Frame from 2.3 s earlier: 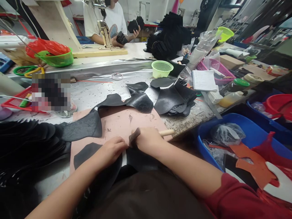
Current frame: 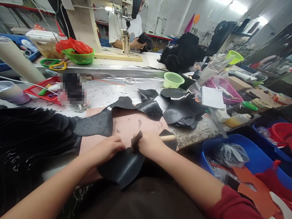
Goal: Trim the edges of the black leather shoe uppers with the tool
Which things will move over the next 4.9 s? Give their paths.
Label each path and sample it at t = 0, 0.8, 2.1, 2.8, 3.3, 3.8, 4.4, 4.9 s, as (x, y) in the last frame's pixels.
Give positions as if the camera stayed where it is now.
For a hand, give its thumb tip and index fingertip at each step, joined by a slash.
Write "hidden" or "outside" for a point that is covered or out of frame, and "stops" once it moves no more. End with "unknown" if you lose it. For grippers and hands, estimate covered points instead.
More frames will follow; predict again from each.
hammer with wooden handle: (150, 139) (137, 140) (181, 135) (176, 137) (187, 138) (198, 140) (173, 126) (174, 122)
black leather shoe upper: (128, 163) (130, 164) (126, 102) (108, 112) stops
black leather shoe upper: (149, 105) (149, 105) (149, 105) (145, 101) (163, 97) (149, 155) (145, 158) (146, 158)
left hand: (120, 147)/(124, 151) (108, 157)/(113, 155) (115, 92)/(116, 90) (145, 92)/(141, 90) (177, 73)/(180, 73) (154, 151)/(150, 152) (152, 136)/(153, 132) (152, 134)/(154, 135)
right hand: (139, 143)/(137, 145) (125, 145)/(124, 147) (174, 136)/(169, 137) (170, 136)/(165, 137) unknown

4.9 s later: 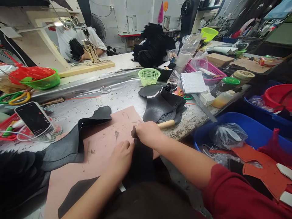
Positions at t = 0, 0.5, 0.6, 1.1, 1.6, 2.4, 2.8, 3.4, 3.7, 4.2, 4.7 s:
hammer with wooden handle: (149, 128) (149, 133) (150, 132) (147, 138) (142, 146) (134, 158) (132, 163) (123, 168) (118, 169) (108, 176) (100, 179)
black leather shoe upper: (130, 175) (128, 174) (129, 175) (127, 179) (122, 184) (114, 191) (112, 193) (102, 202) (96, 208) (89, 216) outside
left hand: (129, 148)/(133, 147) (128, 151)/(132, 150) (128, 152)/(132, 150) (123, 160)/(128, 159) (117, 167)/(122, 168) (107, 180)/(115, 180) (103, 185)/(111, 183) (94, 191)/(103, 190) (87, 195)/(97, 194) (78, 201)/(87, 202) (69, 208)/(78, 209)
right hand: (138, 133)/(138, 137) (140, 137)/(139, 138) (140, 137)/(139, 139) (137, 145)/(136, 146) (133, 153)/(130, 154) (123, 166)/(122, 167) (119, 168)/(118, 168) (113, 176)/(111, 174) (108, 180)/(107, 179) (98, 186)/(97, 184) (89, 191)/(89, 188)

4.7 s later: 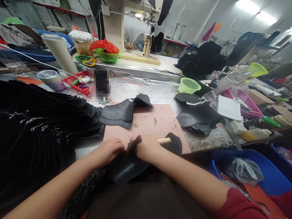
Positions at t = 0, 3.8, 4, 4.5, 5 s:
hammer with wooden handle: (146, 142) (204, 136) (198, 133) (202, 130) (202, 130)
black leather shoe upper: (131, 163) (131, 105) stops
black leather shoe upper: (193, 109) (165, 152) stops
left hand: (121, 150)/(124, 155) (165, 139)/(167, 143) (176, 137)/(175, 135) (177, 134)/(177, 136) (177, 134)/(176, 137)
right hand: (138, 146)/(134, 145) (198, 133)/(192, 133) (191, 130)/(186, 131) (193, 126)/(189, 128) (193, 128)/(189, 128)

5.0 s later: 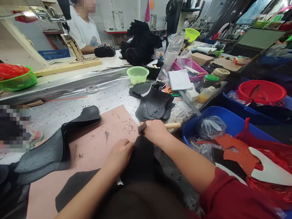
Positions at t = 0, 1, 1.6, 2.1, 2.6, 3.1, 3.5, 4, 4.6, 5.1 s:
hammer with wooden handle: (154, 127) (146, 141) (142, 146) (135, 153) (132, 157) (127, 159) (123, 160) (112, 167) (100, 169) (91, 172)
black leather shoe upper: (130, 170) (123, 180) (116, 185) (111, 189) (106, 192) (102, 199) (93, 208) outside outside outside
left hand: (131, 146)/(135, 147) (122, 158)/(127, 160) (114, 167)/(121, 166) (109, 172)/(115, 172) (104, 177)/(112, 175) (99, 180)/(107, 179) (91, 184)/(101, 184) (80, 191)/(91, 191) (65, 201)/(79, 198) outside/(71, 205)
right hand: (144, 130)/(143, 131) (137, 143)/(136, 144) (130, 152)/(129, 154) (124, 159)/(123, 160) (120, 162)/(120, 163) (115, 164)/(115, 165) (112, 171)/(111, 173) (100, 179)/(99, 181) (87, 184)/(88, 186) (77, 188)/(79, 190)

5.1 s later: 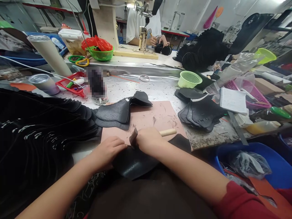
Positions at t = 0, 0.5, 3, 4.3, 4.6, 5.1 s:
hammer with wooden handle: (147, 135) (142, 132) (209, 139) (204, 127) (206, 125) (203, 129)
black leather shoe upper: (138, 161) (139, 161) (129, 102) stops
black leather shoe upper: (199, 105) (199, 105) (190, 109) (174, 153) stops
left hand: (120, 156)/(128, 149) (116, 153)/(123, 152) (181, 114)/(184, 110) (181, 132)/(181, 133) (179, 131)/(180, 133) (178, 133)/(178, 134)
right hand: (137, 140)/(135, 143) (130, 139)/(129, 140) (211, 143)/(203, 140) (196, 124)/(192, 125) (196, 122)/(192, 124) (196, 127)/(192, 128)

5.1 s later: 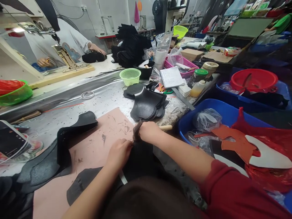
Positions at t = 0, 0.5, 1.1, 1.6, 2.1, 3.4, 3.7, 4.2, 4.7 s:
hammer with wooden handle: (149, 129) (145, 135) (141, 141) (137, 150) (132, 155) (117, 164) (110, 168) (101, 172) (93, 173)
black leather shoe upper: (130, 170) (127, 172) (123, 176) (119, 181) (116, 184) (101, 201) (98, 206) (95, 209) (97, 209)
left hand: (129, 146)/(132, 146) (125, 151)/(129, 152) (119, 160)/(124, 161) (113, 168)/(119, 168) (108, 174)/(115, 175) (90, 188)/(99, 188) (83, 192)/(93, 191) (74, 198)/(83, 197) outside/(75, 210)
right hand: (141, 132)/(140, 133) (138, 138)/(136, 140) (132, 148)/(131, 148) (127, 156)/(125, 157) (122, 160)/(121, 161) (107, 174)/(106, 174) (101, 178)/(101, 178) (90, 184)/(91, 184) (79, 189)/(80, 187)

